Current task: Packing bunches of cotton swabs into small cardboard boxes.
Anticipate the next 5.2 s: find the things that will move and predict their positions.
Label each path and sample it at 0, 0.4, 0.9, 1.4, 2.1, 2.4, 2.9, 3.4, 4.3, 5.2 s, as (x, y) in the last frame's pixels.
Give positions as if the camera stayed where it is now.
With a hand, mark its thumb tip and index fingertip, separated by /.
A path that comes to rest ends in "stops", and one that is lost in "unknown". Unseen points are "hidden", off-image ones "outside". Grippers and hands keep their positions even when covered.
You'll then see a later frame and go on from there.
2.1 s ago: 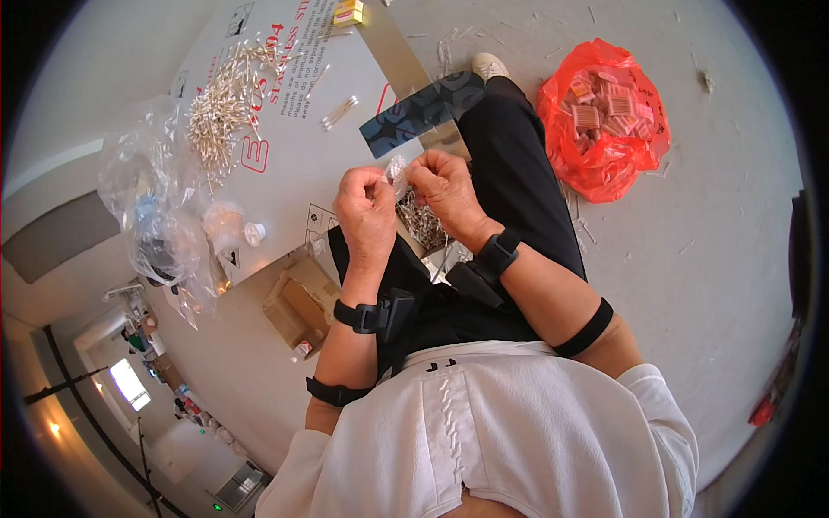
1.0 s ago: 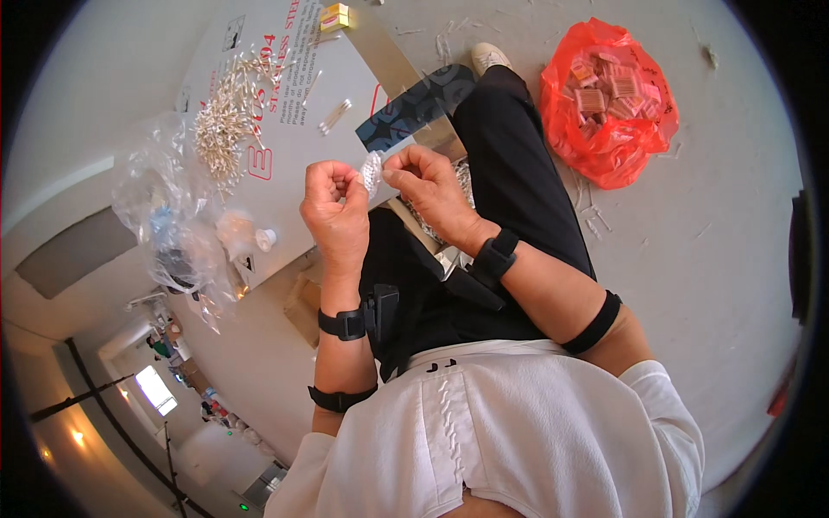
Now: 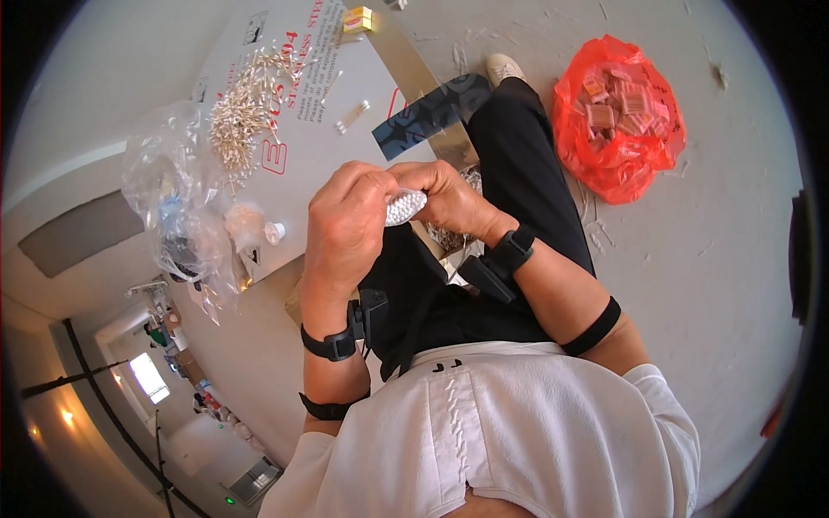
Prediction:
clear zip bag filled with cotton swabs: (404, 206) (408, 205) (406, 199) (408, 198) (416, 194) (417, 194) (418, 193) (412, 194) stops
left hand: (381, 193)/(386, 186) (381, 198)/(394, 188) (376, 199)/(382, 190) (380, 199)/(390, 184) (395, 200)/(398, 187) (397, 201)/(396, 188) (399, 195)/(396, 189) (390, 186)/(386, 179) (415, 196)/(416, 165) (426, 205)/(433, 184)
right hand: (390, 225)/(377, 205) (395, 209)/(377, 193) (393, 200)/(376, 185) (391, 203)/(379, 183) (395, 196)/(383, 178) (395, 196)/(383, 176) (397, 195)/(384, 176) (394, 199)/(381, 179) (399, 196)/(386, 173) (403, 178)/(397, 149)

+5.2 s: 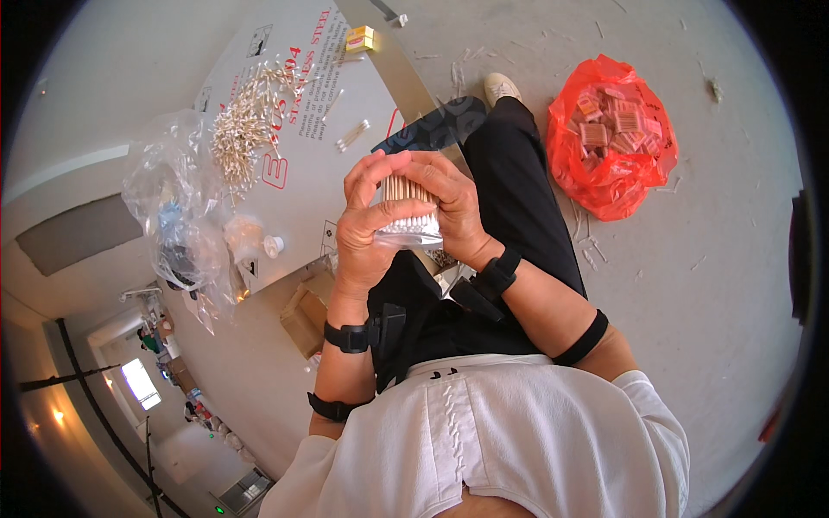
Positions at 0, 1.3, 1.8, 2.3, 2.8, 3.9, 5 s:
clear zip bag filled with cotton swabs: (408, 210) (388, 203) (387, 203) (387, 205) (389, 203) (382, 193) (387, 202)
left hand: (422, 224)/(430, 205) (399, 206)/(392, 185) (399, 199)/(390, 185) (381, 191)/(385, 186) (375, 191)/(385, 189) (381, 189)/(371, 177) (387, 196)/(376, 182)
right hand: (401, 197)/(397, 170) (386, 237)/(381, 229) (384, 237)/(383, 230) (382, 227)/(381, 223) (383, 221)/(381, 221) (401, 186)/(390, 187) (393, 216)/(382, 204)

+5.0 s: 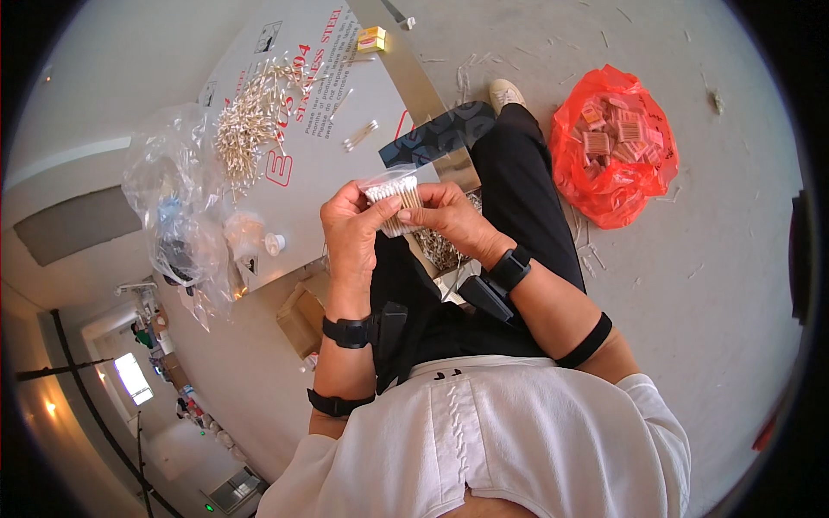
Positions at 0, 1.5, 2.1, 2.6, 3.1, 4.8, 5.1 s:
clear zip bag filled with cotton swabs: (394, 203) (405, 204) (407, 192) (404, 186) (411, 198) (366, 271) (359, 269)
left hand: (394, 197)/(384, 183) (409, 219)/(399, 191) (385, 201)/(381, 193) (388, 188)/(386, 184) (384, 193)/(382, 190) (351, 290)/(335, 264) (344, 290)/(321, 262)

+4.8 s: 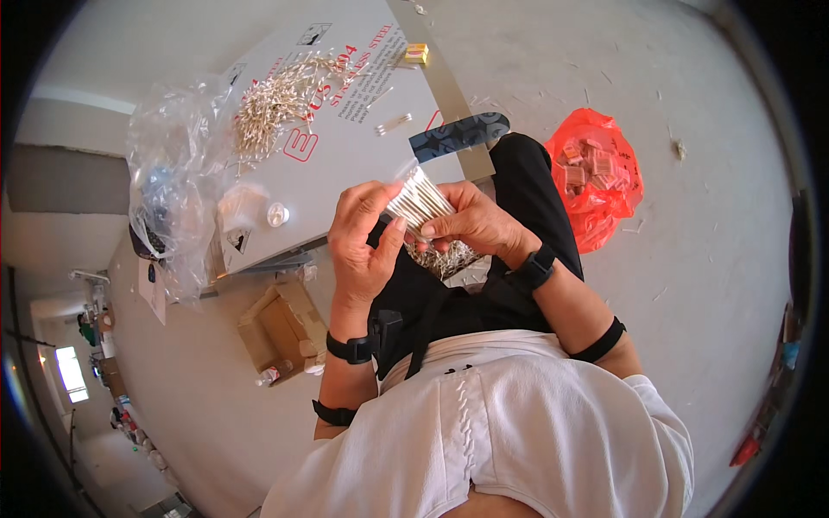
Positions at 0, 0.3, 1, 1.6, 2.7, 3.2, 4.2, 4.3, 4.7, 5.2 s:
clear zip bag filled with cotton swabs: (417, 202) (411, 200) (403, 199) (400, 197) (392, 183) (404, 187) (415, 175) (413, 172) (395, 167) (421, 183)
left hand: (399, 220)/(395, 186) (396, 214)/(382, 182) (369, 177)/(376, 188) unknown
right hand: (423, 230)/(408, 216) (420, 228)/(406, 217) (411, 230)/(398, 220) (413, 223)/(404, 212) (426, 199)/(417, 186) (441, 178)/(423, 167) (433, 192)/(427, 160) (434, 191)/(429, 162) (436, 191)/(441, 139) (437, 183)/(436, 174)

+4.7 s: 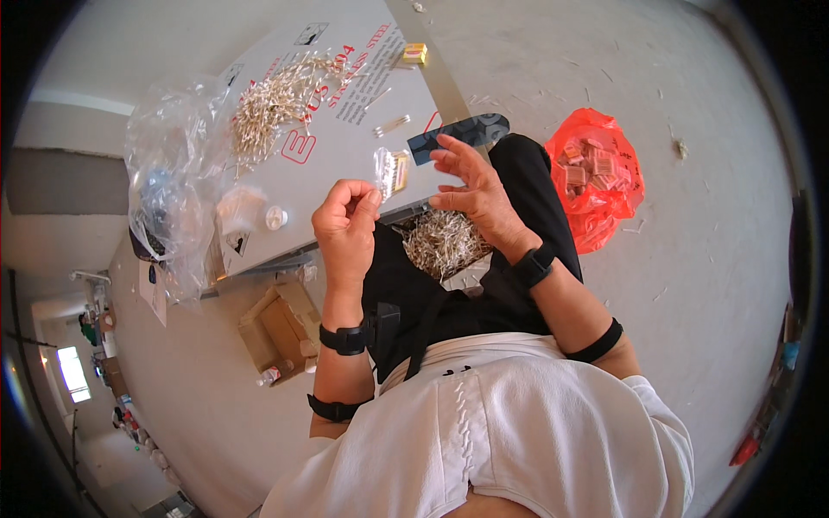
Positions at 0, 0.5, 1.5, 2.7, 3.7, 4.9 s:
clear zip bag filled with cotton swabs: (391, 172) (417, 190) (411, 179) (430, 169) (469, 186) (598, 166)
left hand: (373, 190)/(373, 194) (396, 202)/(398, 196) (404, 201)/(395, 162) (449, 175)/(439, 148) (481, 196)/(485, 164) (450, 204)/(452, 191)
right hand: (433, 195)/(438, 142) (433, 189)/(433, 181) (446, 200)/(451, 191) (444, 190)/(442, 172) (462, 183)/(460, 163) (582, 190)/(581, 196)

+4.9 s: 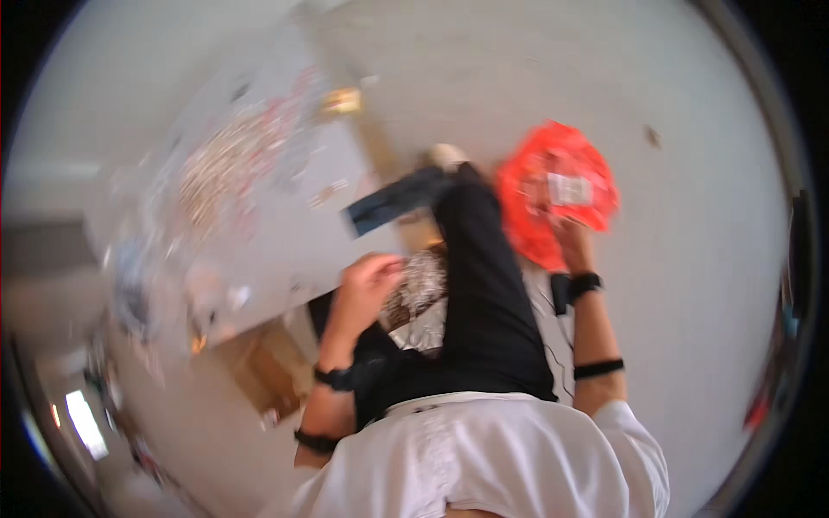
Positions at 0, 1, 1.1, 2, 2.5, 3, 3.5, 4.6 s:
empty small clear zip bag: hidden hidden hidden (326, 302) (343, 296) (375, 308) (404, 266) (453, 227)
left hand: (397, 277)/(399, 261) (231, 279)/(225, 279) (231, 280)/(225, 283) (255, 286)/(256, 285) (252, 277)/(255, 276) (361, 293)/(358, 287) (393, 269)/(383, 275) (450, 230)/(440, 238)
right hand: (551, 221)/(550, 225) (379, 282)/(375, 277) (373, 285)/(368, 280) (317, 282)/(318, 285) (330, 275)/(331, 279) (378, 298)/(384, 302) (416, 253)/(422, 246) (459, 227)/(461, 231)

